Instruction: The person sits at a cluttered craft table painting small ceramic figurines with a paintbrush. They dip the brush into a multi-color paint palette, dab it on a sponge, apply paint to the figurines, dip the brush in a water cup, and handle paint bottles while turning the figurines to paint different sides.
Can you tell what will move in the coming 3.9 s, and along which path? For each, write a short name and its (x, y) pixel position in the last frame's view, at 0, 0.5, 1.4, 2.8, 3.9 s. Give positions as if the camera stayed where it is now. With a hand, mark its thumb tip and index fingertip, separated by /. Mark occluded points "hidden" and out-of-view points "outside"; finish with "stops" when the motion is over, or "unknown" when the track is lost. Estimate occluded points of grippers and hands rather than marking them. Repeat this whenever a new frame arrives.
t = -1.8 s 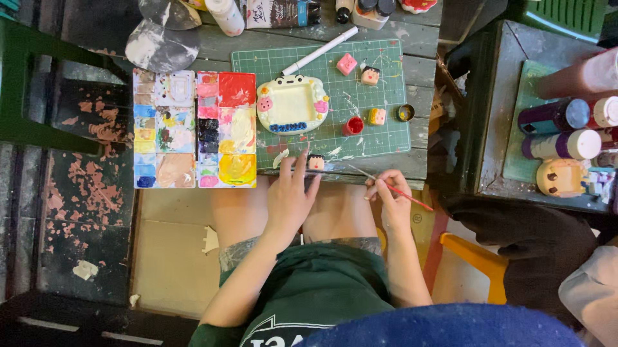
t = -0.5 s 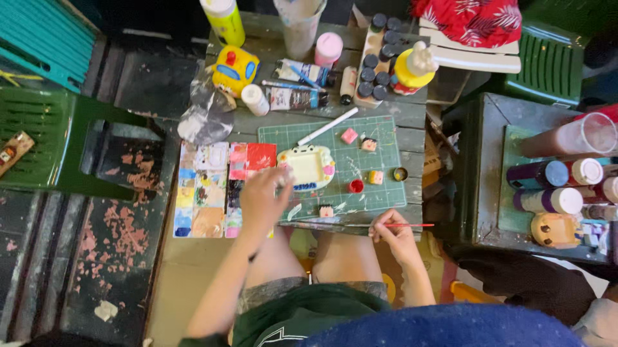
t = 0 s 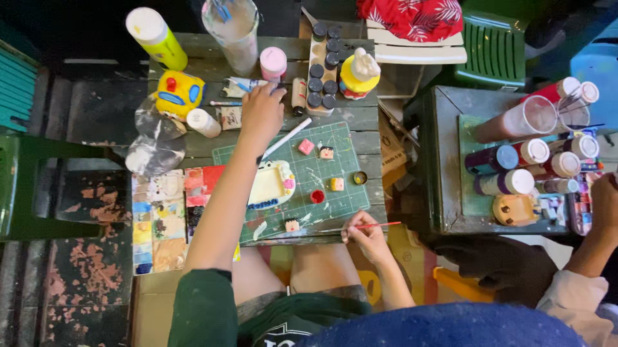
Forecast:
red-handled paintbrush: (359, 227) (363, 226) (322, 262) (338, 291) (340, 288)
blue paint tube: (243, 88) (242, 91) (260, 261) (283, 299) (287, 288)
black paint tube cap: hidden hidden (235, 292) (257, 290) (228, 274)
left hand: (282, 107)/(284, 90) (286, 76)/(281, 71) (253, 291)/(237, 273) (260, 273)/(260, 274) (229, 261)/(237, 266)
right hand: (350, 228)/(353, 228) (354, 227)/(359, 226) (300, 283)/(318, 263) (326, 294)/(327, 290) (321, 282)/(328, 285)

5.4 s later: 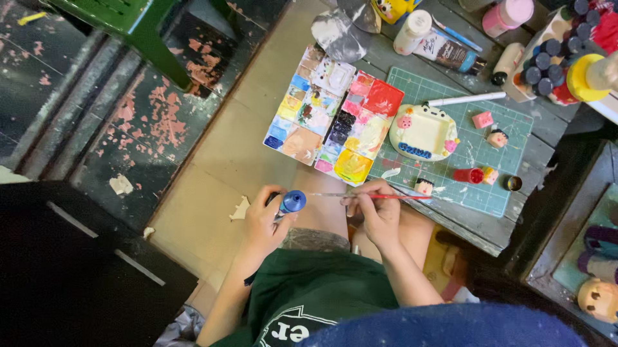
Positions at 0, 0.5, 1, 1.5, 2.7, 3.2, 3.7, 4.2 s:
red-handled paintbrush: (370, 196) (382, 220) (382, 213) (372, 161) (344, 159) (396, 224) (411, 247) (403, 245)
blue paint tube: (290, 204) (305, 210) (307, 210) (294, 197) (286, 198) (363, 214) (377, 228) (379, 227)
black paint tube cap: (271, 199) (284, 204) (285, 205) (274, 196) (265, 198) (307, 208) (354, 219) (357, 219)
left hand: (295, 211)/(289, 200) (301, 216)/(299, 208) (301, 217)/(300, 205) (298, 204)/(288, 195) (294, 204)/(281, 194) (362, 225)/(359, 207) (348, 230)/(352, 205) (353, 228)/(364, 211)
right hand: (361, 194)/(359, 192) (366, 215)/(364, 211) (368, 210)/(364, 207) (362, 159)/(360, 158) (328, 151)/(323, 144) (364, 227)/(387, 228) (384, 237)/(406, 250) (388, 244)/(401, 249)

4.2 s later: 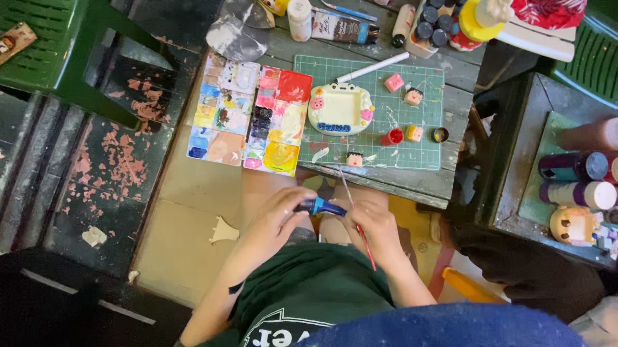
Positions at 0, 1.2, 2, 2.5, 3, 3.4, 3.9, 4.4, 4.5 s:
red-handled paintbrush: (356, 219) (348, 234) (358, 218) (365, 213) (371, 208) (366, 205) (377, 193) (393, 118) (388, 82)
blue paint tube: (328, 207) (319, 217) (326, 205) (329, 216) (332, 212) (324, 205) (331, 172) (344, 113) (346, 104)
black paint tube cap: (304, 205) (289, 211) (301, 200) (303, 208) (305, 193) (306, 181) (307, 166) (312, 107) (317, 99)
left hand: (303, 215)/(308, 196) (302, 204)/(288, 210) (304, 207)/(302, 194) (304, 212)/(309, 194) (307, 218)/(314, 204) (303, 215)/(302, 203) (305, 179)/(307, 154) (310, 121)/(306, 94) (311, 112)/(311, 86)
right hand: (344, 222)/(354, 223) (327, 226)/(343, 238) (339, 214)/(357, 221) (334, 219)/(362, 221) (337, 214)/(365, 217) (333, 207)/(363, 209) (346, 181)/(376, 189) (362, 133)/(399, 113) (363, 113)/(394, 103)

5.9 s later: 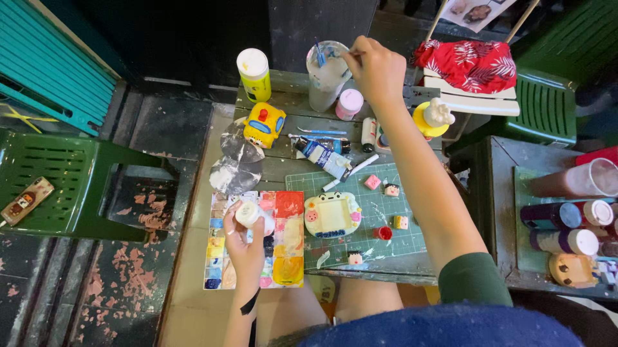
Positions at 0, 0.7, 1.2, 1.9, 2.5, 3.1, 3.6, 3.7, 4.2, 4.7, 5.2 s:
red-handled paintbrush: (351, 58) (347, 59) (351, 66) (350, 57) (359, 50) (357, 164) (371, 252) (382, 260) (409, 254) (466, 179) (451, 176)
small white paint bottle: (247, 217) (259, 218) (273, 197) (302, 153) (304, 160) (294, 205) (347, 271) (353, 276) (373, 273) (321, 244) (295, 252)
white bottle cap: (248, 211) (260, 212) (274, 191) (304, 146) (306, 153) (296, 194) (337, 226) (346, 233) (394, 270) (422, 210) (418, 190)
left hand: (260, 219)/(242, 204) (271, 219)/(252, 202) (286, 196)/(268, 178) (315, 152)/(297, 132) (316, 161)/(301, 141) (310, 208)/(285, 184) (354, 277)/(347, 252) (351, 272)/(357, 258) (367, 280)/(366, 250) (307, 228)/(325, 239) (276, 239)/(299, 243)
right hand: (342, 55)/(357, 55) (345, 56)/(359, 56) (350, 61)/(355, 58) (347, 57)/(357, 56) (351, 40)/(367, 48) (344, 160)/(352, 152) (351, 267)/(365, 254) (360, 276)/(372, 260) (387, 291)/(397, 265) (421, 220)/(428, 199) (417, 170)/(426, 162)

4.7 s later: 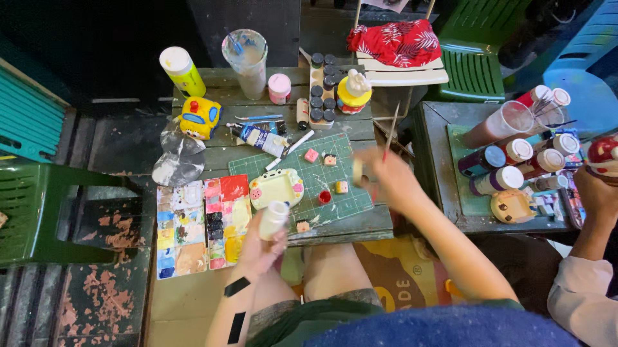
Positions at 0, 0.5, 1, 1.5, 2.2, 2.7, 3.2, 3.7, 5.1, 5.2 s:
red-handled paintbrush: (390, 135) (387, 139) (272, 45) (278, 36) (283, 35) (326, 200) (337, 259) (308, 300) (319, 259) (311, 251)
small white paint bottle: (273, 220) (252, 233) (238, 233) (237, 230) (238, 230) (239, 246) (244, 265) (254, 268) (243, 266) (232, 273)
white bottle cap: (358, 171) (353, 152) stops
left hand: (263, 210)/(281, 217) (235, 226)/(258, 226) (221, 233)/(244, 227) (220, 229)/(242, 221) (222, 230)/(240, 219) (220, 245)/(234, 227) (221, 272)/(243, 244) (227, 271)/(255, 247) (216, 263)/(249, 257) (206, 269)/(237, 271)
right hand: (361, 182)/(361, 160) (356, 139)/(363, 131) (265, 49)/(269, 42) (268, 30)/(284, 32) (273, 30)/(287, 33) (328, 195)/(330, 196) (335, 258)/(342, 250) (294, 294)/(294, 293) (324, 259)/(326, 254) (317, 246)/(318, 245)

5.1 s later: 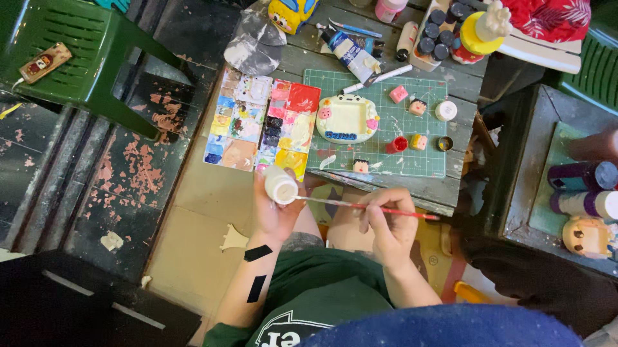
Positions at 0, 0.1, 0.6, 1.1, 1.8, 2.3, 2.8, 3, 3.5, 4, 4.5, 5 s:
red-handled paintbrush: (367, 207) (357, 197) (288, 138) (286, 140) (283, 149) (283, 143) (283, 140) (283, 143) (279, 143) stops
small white paint bottle: (280, 185) (267, 187) (216, 201) (224, 192) (228, 191) (227, 191) (227, 192) (229, 192) stops
left hand: (255, 172)/(289, 179) (243, 173)/(273, 188) (192, 198)/(218, 205) (202, 191)/(227, 180) (204, 191)/(229, 181) (203, 190)/(229, 181) (203, 191)/(230, 182) (205, 191)/(232, 182) (206, 190)/(232, 182) stops
right hand: (372, 209)/(377, 205) (366, 194)/(368, 194) (297, 131)/(296, 134) (291, 136)/(291, 137) (286, 154)/(287, 150) (283, 143)/(285, 141) (285, 140)/(286, 140) (283, 144)/(285, 142) (278, 145)/(279, 140) (271, 147)/(270, 142) stops

